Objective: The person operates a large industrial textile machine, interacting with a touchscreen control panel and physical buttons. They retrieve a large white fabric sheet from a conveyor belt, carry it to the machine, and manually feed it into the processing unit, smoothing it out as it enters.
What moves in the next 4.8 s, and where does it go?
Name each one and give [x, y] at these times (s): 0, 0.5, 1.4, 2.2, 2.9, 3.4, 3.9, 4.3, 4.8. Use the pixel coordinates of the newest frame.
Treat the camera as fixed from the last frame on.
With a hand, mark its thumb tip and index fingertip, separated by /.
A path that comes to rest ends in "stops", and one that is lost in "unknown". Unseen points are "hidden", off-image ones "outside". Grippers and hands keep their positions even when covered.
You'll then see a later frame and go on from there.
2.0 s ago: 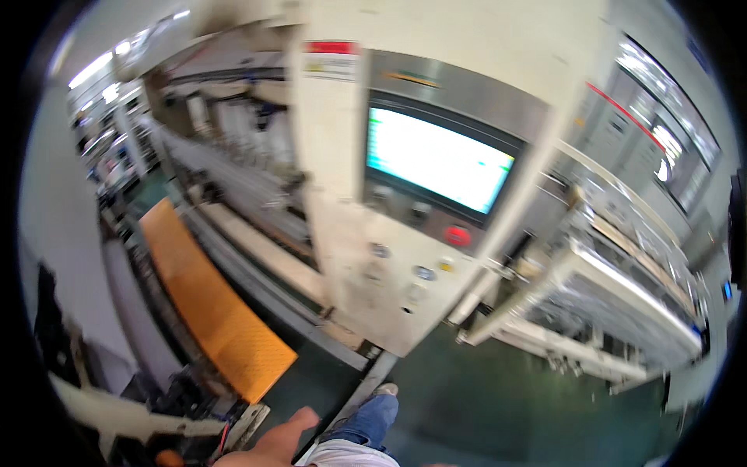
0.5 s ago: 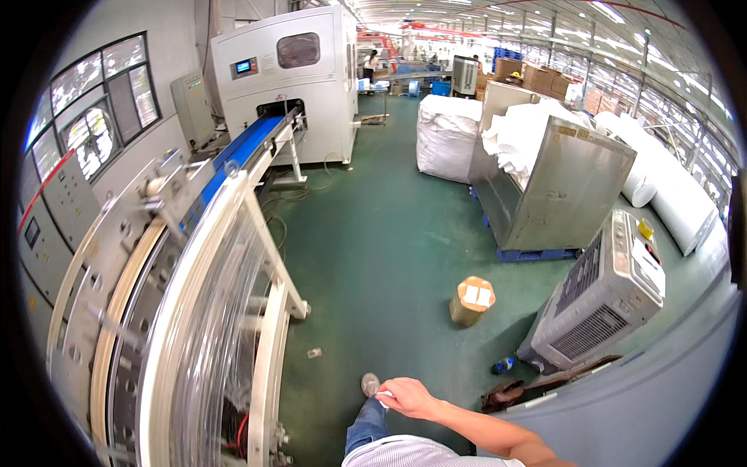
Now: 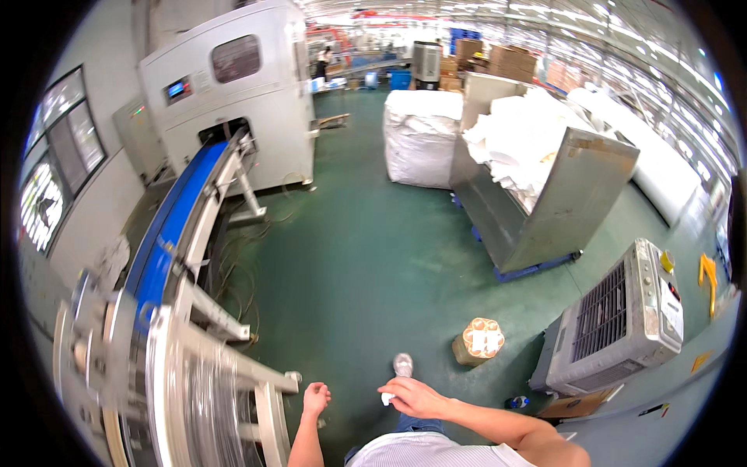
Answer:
left hand: [324, 389]/[323, 388] [321, 360]/[323, 363] [269, 284]/[267, 284] [261, 250]/[265, 255] [298, 252]/[300, 250] [273, 256]/[278, 258] [271, 250]/[277, 252] stops
right hand: [391, 400]/[383, 393] [507, 149]/[512, 146] [288, 218]/[284, 222] [206, 198]/[205, 201] [181, 230]/[180, 232] [162, 244]/[161, 247] [165, 251]/[164, 253] stops

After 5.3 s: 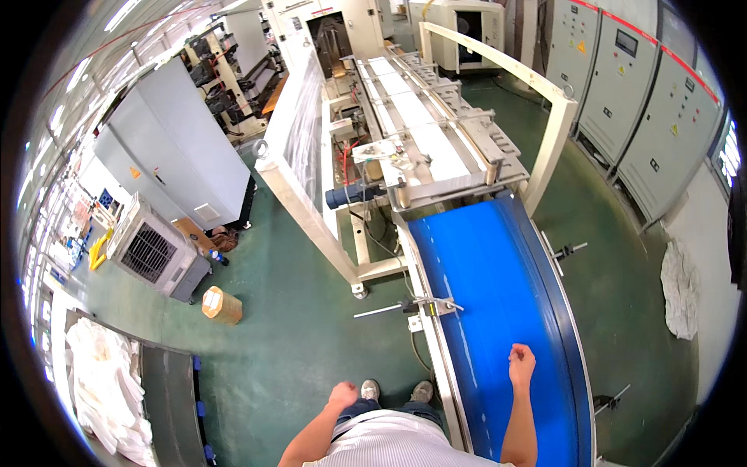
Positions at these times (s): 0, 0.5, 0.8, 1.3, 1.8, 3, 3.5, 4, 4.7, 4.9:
large stack of white fabric sheets: [414, 119] [414, 119] [414, 119] [479, 246] [492, 304] [662, 286] [485, 27] [148, 219] [121, 378] [105, 380]
left hand: [358, 389]/[354, 388] [434, 381]/[431, 371] [452, 372]/[441, 350] [470, 344]/[440, 324] [470, 330]/[438, 323] [637, 431]/[630, 404] unknown
right hand: [513, 353]/[513, 348] [520, 359]/[521, 354] [526, 360]/[527, 355] [541, 332]/[552, 320] [532, 317]/[554, 304] unknown

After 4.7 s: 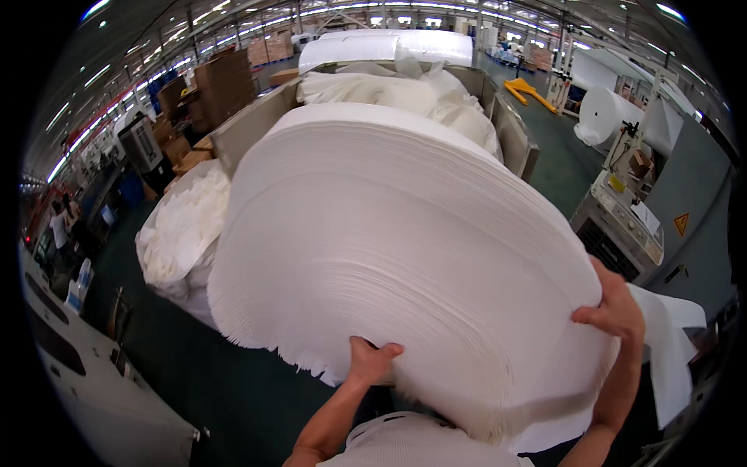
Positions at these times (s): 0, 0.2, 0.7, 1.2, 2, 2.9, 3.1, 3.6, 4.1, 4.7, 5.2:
large stack of white fabric sheets: [409, 263] [396, 189] [404, 123] [399, 138] hidden hidden hidden hidden hidden hidden hidden
left hand: [399, 342]/[387, 338] [391, 215]/[380, 219] [448, 90]/[430, 86] [449, 124]/[443, 117] [448, 309]/[445, 297] [633, 386]/[630, 386] [625, 383]/[620, 385] [667, 358]/[665, 360] [675, 332]/[675, 332] [687, 338]/[684, 335] [690, 333]/[690, 330]
right hand: [568, 319]/[576, 253] [524, 240]/[538, 206] [486, 125]/[500, 134] [462, 154]/[481, 149] [512, 457]/[512, 458] outside/[547, 466] outside [665, 418]/[665, 416] [678, 386]/[677, 388] [693, 368]/[690, 372] [692, 353]/[689, 352]

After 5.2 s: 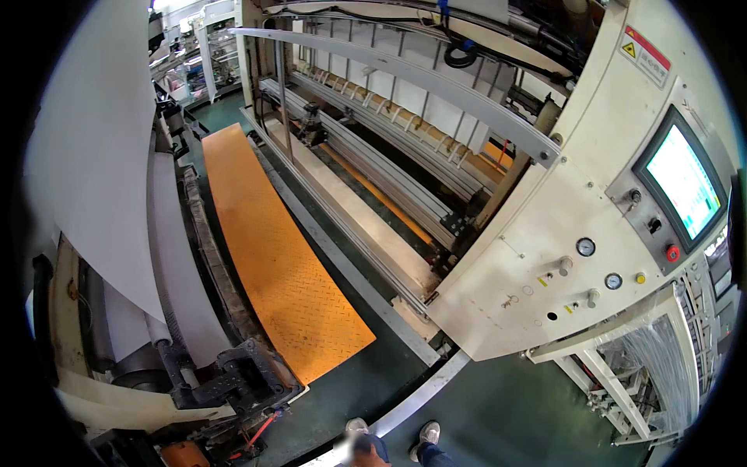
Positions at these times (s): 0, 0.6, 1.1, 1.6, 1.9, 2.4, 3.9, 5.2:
left hand: [383, 451]/[360, 440] [372, 449]/[356, 443] [369, 443]/[354, 438] [372, 441]/[358, 437] [372, 443]/[358, 438] [368, 446]/[356, 440] [521, 410]/[506, 411] [467, 400]/[460, 398]
right hand: [483, 461]/[477, 465] [483, 456]/[478, 455] outside [491, 454]/[488, 461] [481, 460]/[473, 460] outside [635, 210]/[631, 204] unknown

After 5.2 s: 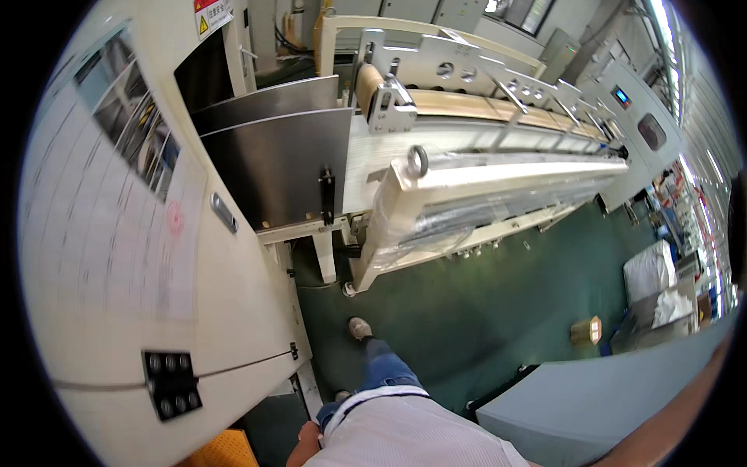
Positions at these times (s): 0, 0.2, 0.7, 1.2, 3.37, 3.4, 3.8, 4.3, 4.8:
long white fabric strip: [658, 261] [677, 274] [406, 405] [433, 437] outside outside outside outside outside
left hand: [316, 430]/[313, 428] [314, 422]/[308, 419] [391, 444]/[397, 424] [417, 443]/[414, 433] outside outside outside outside outside
right hand: [716, 247]/[722, 235] [610, 353]/[616, 347] [398, 446]/[395, 442] [438, 418]/[428, 413] outside outside outside outside [231, 439]/[231, 427]

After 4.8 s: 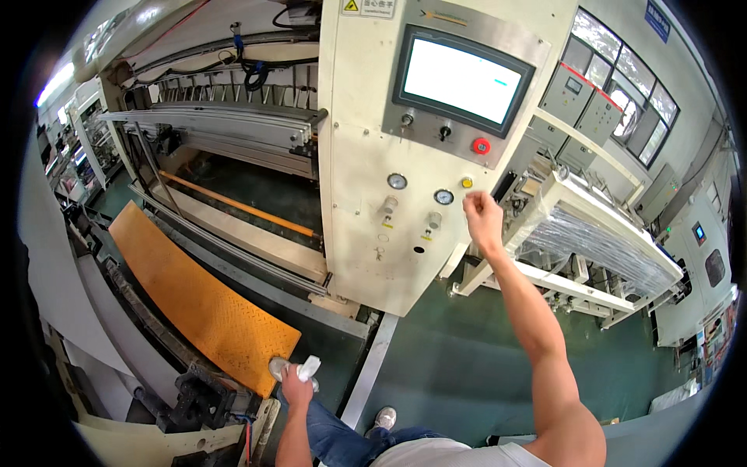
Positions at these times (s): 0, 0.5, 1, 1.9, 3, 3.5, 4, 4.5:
long white fabric strip: [308, 369] [296, 367] [308, 367] [314, 355] [320, 352] [323, 354] [307, 372] [299, 377]
right hand: [467, 200]/[470, 196] [448, 127]/[432, 142] [456, 303]/[458, 302] [431, 410]/[430, 408] [464, 410]/[464, 411] [470, 414]/[468, 416] [438, 411]/[437, 414] [418, 399]/[418, 402]

